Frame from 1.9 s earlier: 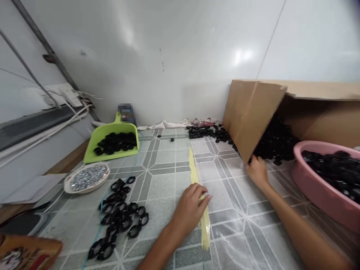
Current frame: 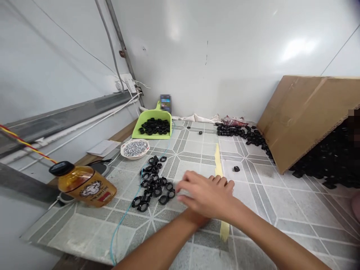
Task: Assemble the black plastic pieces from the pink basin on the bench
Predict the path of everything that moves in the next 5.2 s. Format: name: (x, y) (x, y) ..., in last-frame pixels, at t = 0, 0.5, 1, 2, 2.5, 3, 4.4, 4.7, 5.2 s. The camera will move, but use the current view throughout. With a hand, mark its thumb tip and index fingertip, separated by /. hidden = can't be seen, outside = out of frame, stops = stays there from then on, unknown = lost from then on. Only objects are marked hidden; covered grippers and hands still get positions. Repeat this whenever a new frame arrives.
black plastic ring: (171, 194) (202, 186) (229, 180) (231, 186) (229, 181) (230, 182) (231, 183) (231, 182) hidden
right hand: (180, 198)/(178, 195) (186, 184)/(186, 185) (234, 174)/(228, 176) (235, 176)/(235, 192) (235, 181)/(231, 174) (235, 176)/(233, 184) (236, 177)/(232, 185) (236, 180)/(231, 181) unknown

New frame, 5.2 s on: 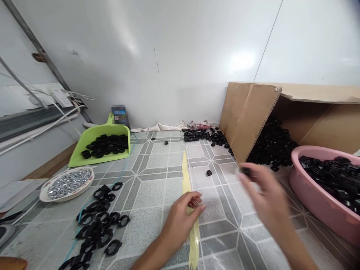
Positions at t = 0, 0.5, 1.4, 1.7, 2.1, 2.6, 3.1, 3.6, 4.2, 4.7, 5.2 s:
small black plastic insert: (209, 173) (209, 173) (172, 181) (185, 180) (181, 187) (190, 186) (191, 188) (192, 187) (192, 188) (193, 187) (193, 190)
black plastic ring: (123, 221) (123, 221) (123, 221) (145, 206) (177, 184) (191, 186) (192, 188) (193, 187) (193, 188) (194, 187) (194, 190)
left hand: (204, 205)/(204, 198) (194, 194)/(201, 200) (182, 180)/(182, 176) (187, 180)/(186, 178) (187, 182)/(188, 178) (191, 187)/(191, 188) (190, 186)/(191, 191) (191, 188)/(192, 186) (192, 186)/(192, 187) (193, 188)/(193, 189) (192, 187)/(195, 189)

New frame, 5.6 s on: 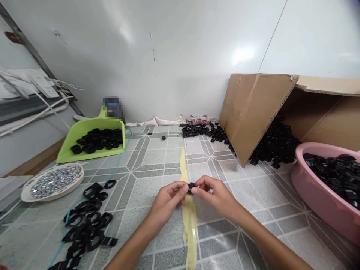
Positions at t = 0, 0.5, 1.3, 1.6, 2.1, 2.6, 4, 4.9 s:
small black plastic insert: (191, 187) (190, 187) (190, 188) (191, 185) (215, 175) hidden hidden hidden
black plastic ring: (192, 187) (190, 187) (191, 188) (191, 185) (216, 175) hidden hidden hidden
black plastic ring: (110, 241) (110, 241) (110, 241) (110, 241) (110, 241) (110, 241) (182, 180) (185, 185)
left hand: (191, 185)/(194, 189) (190, 185)/(191, 188) (190, 185)/(193, 186) (189, 186)/(191, 184) (193, 188)/(193, 185) (205, 208)/(207, 207) (185, 184)/(184, 179) (186, 185)/(189, 185)
right hand: (193, 188)/(195, 191) (193, 193)/(190, 189) (192, 193)/(188, 186) (190, 191)/(188, 187) (220, 187)/(220, 182) outside (189, 168)/(192, 177) (195, 185)/(197, 180)

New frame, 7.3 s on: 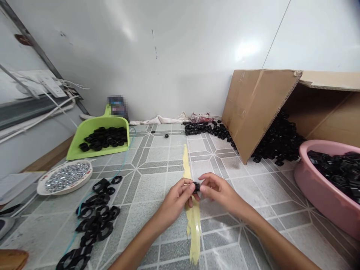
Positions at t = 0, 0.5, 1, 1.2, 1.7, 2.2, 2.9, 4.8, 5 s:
black plastic ring: (196, 187) (196, 187) (195, 186) (196, 186) (196, 185) (196, 185) (197, 190) outside hidden
small black plastic insert: (197, 187) (197, 187) (197, 186) (197, 186) (196, 185) (196, 185) (198, 190) outside hidden
left hand: (197, 185)/(197, 189) (195, 183)/(196, 188) (195, 182)/(196, 188) (196, 183)/(197, 190) (197, 186)/(198, 186) (197, 185)/(199, 186) (196, 185)/(198, 187) (203, 195)/(204, 197) (198, 190)/(200, 189)
right hand: (199, 187)/(198, 187) (199, 187)/(198, 187) (200, 183)/(200, 192) (201, 182)/(200, 190) (198, 187)/(198, 193) (197, 188)/(198, 192) (199, 184)/(203, 193) (355, 174)/(347, 167) (219, 179)/(215, 176)

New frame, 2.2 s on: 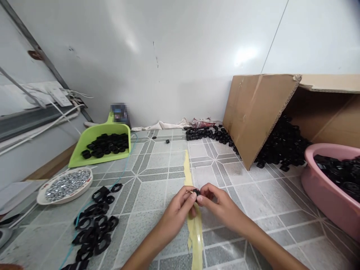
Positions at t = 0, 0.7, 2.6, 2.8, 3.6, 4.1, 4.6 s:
black plastic ring: (197, 193) (198, 197) outside hidden hidden hidden hidden
small black plastic insert: (197, 193) (199, 197) outside hidden hidden hidden hidden
black plastic ring: (112, 223) (112, 223) (112, 223) (112, 223) (143, 198) (188, 186) (194, 195)
left hand: (198, 192)/(200, 193) (197, 193)/(199, 195) (204, 204)/(206, 205) (200, 198)/(201, 197) (198, 206)/(197, 200) (191, 189)/(191, 185) (197, 198)/(196, 193)
right hand: (198, 196)/(200, 200) (200, 191)/(205, 201) outside (221, 186)/(217, 182) (142, 204)/(142, 204) (187, 183)/(193, 193) (191, 141)/(191, 135)

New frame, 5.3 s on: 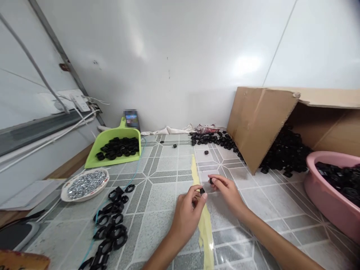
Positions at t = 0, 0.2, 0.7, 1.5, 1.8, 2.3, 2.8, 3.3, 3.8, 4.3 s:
black plastic ring: (202, 191) (205, 193) (207, 193) (207, 192) (207, 191) (209, 197) (209, 197) (207, 196) (211, 201) (208, 198)
small black plastic insert: (211, 181) (211, 182) (208, 193) (207, 192) (208, 192) (210, 198) (209, 198) (208, 197) (211, 202) (209, 197)
left hand: (205, 194)/(204, 189) (209, 197)/(206, 192) (211, 199)/(208, 194) (211, 200)/(209, 197) (210, 199)/(207, 194) (213, 204)/(210, 196) (213, 204)/(210, 197) (214, 204)/(212, 201) (214, 208)/(213, 201) (209, 205)/(209, 196)
right hand: (211, 177)/(207, 176) (212, 182)/(211, 180) (209, 193)/(205, 193) (209, 194)/(207, 198) (213, 190)/(210, 189) (211, 186)/(218, 204) (210, 195)/(210, 201) (210, 193)/(213, 205) (209, 191)/(216, 205) (207, 200)/(211, 205)

